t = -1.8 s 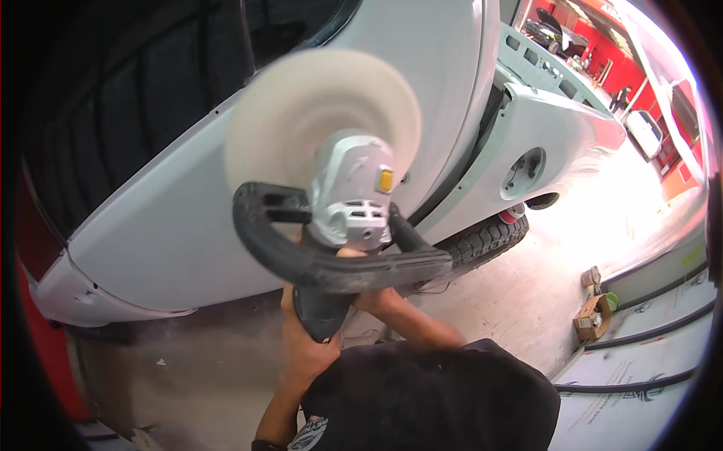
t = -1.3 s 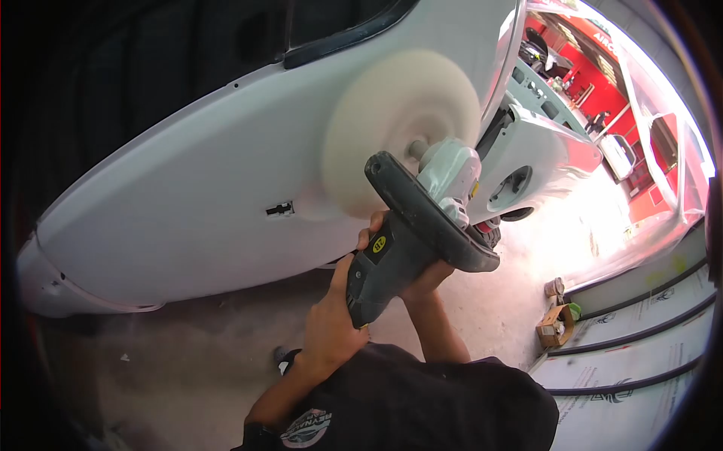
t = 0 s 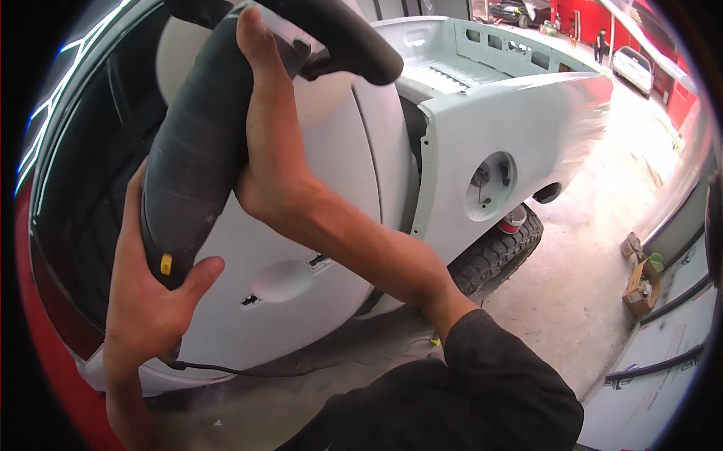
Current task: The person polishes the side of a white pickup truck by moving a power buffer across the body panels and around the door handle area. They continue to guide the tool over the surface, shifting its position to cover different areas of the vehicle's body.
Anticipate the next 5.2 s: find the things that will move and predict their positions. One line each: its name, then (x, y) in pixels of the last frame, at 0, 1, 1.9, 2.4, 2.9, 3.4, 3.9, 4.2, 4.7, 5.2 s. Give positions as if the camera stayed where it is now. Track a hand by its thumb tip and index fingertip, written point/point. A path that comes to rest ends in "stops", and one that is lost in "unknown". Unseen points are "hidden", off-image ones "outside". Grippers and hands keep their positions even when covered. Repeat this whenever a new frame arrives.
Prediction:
power buffer with round cream pad: (243, 73) (253, 95) (249, 307) (236, 246) (157, 61) (241, 137) (275, 262) (247, 202) (228, 225) (163, 108)
left hand: (213, 267)/(164, 162) (229, 262)/(191, 165) (238, 379)/(218, 332) (236, 343)/(210, 283) (171, 167)/(154, 111) (225, 283)/(188, 210) (241, 350)/(217, 301) (245, 315)/(210, 256) (233, 330)/(198, 276) (186, 236)/(157, 170)
right hand: (277, 17)/(217, 63) (271, 56)/(236, 87) (227, 336)/(216, 316) (226, 264)/(216, 245) outside/(155, 10) (213, 141)/(218, 137) (257, 298)/(239, 266) (229, 213)/(226, 204) (211, 243)/(209, 228) (146, 65)/(153, 84)

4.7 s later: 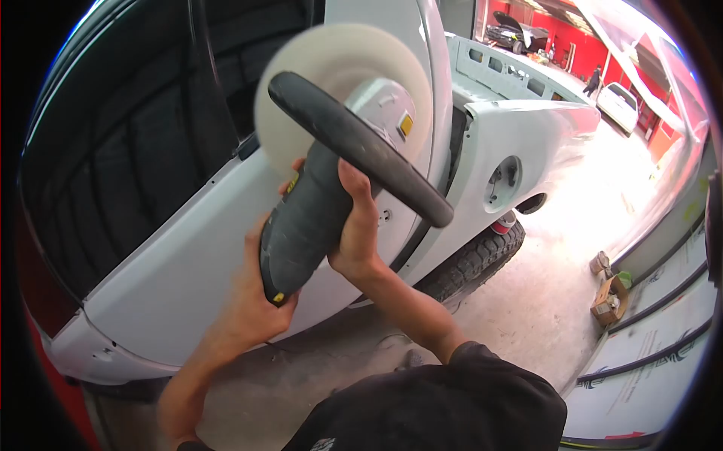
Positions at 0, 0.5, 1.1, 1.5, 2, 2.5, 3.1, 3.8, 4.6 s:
power buffer with round cream pad: (345, 152) (339, 13) (355, 130) (373, 186) (378, 158) (402, 192) (320, 300) (354, 246) (311, 268)
left hand: (296, 284)/(272, 211) (297, 151)/(270, 74) (317, 273)/(288, 210) (337, 297)/(310, 237) (350, 284)/(316, 225) (368, 304)/(336, 247) (316, 376)/(280, 342) (351, 340)/(309, 297) (339, 357)/(295, 330)
right hand: (349, 157)/(311, 154) outside (335, 153)/(327, 144) (384, 205)/(337, 190) (402, 175)/(341, 167) (446, 215)/(361, 194) (318, 323)/(297, 316) (356, 266)/(337, 256) (381, 340)/(356, 278)

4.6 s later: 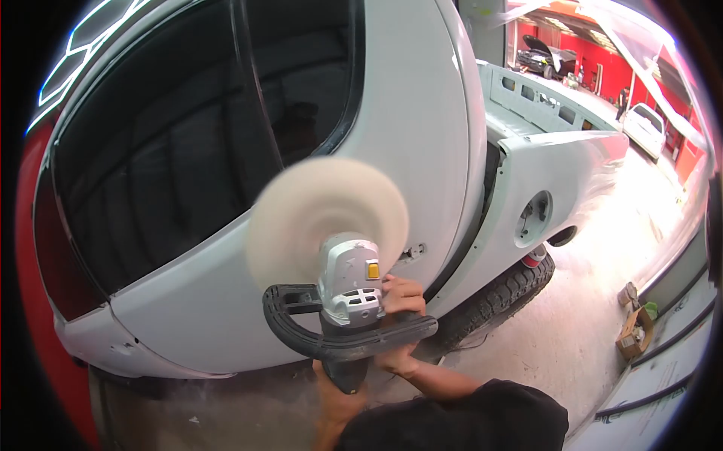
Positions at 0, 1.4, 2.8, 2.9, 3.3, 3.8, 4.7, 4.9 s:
power buffer with round cream pad: (348, 295) (411, 251) (395, 317) (374, 327) (344, 323) (415, 320) (379, 264) (396, 237)
left hand: (364, 379)/(326, 350) (395, 351)/(361, 304) (381, 393)/(351, 356) (367, 402)/(333, 368) (343, 407)/(306, 378) (388, 393)/(361, 355) (390, 379)/(343, 332) (403, 356)/(356, 309)
right hand: (408, 365)/(390, 308) (475, 273)/(461, 276) (453, 342)/(435, 339) (431, 352)/(416, 348) (422, 375)/(398, 363) (476, 339)/(451, 336) (422, 276)/(438, 275) (466, 232)/(457, 241)

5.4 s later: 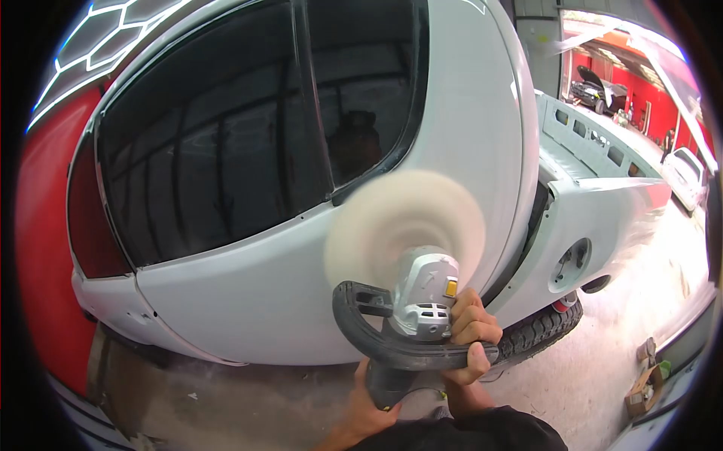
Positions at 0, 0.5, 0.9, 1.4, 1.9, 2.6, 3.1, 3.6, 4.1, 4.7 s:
power buffer with round cream pad: (416, 310) (471, 292) (395, 326) (454, 297) (424, 338) (435, 347) (407, 345) (410, 311) (495, 177) (500, 38)
left hand: (399, 398)/(365, 354) (421, 379)/(402, 326) (378, 396)/(362, 364) (417, 379)/(398, 341) (379, 402)/(364, 363) (390, 412)/(375, 374) (376, 409)/(361, 376) (376, 396)/(357, 358) (409, 327)/(395, 247) (420, 155)/(416, 100)
right hand: (470, 347)/(460, 343) (529, 328)/(507, 325) (452, 369)/(436, 356) (521, 334)/(498, 326) (476, 377)/(456, 366) (495, 380)/(466, 371) (464, 383)/(449, 371) (468, 356)/(460, 347) (564, 183)/(547, 205) outside

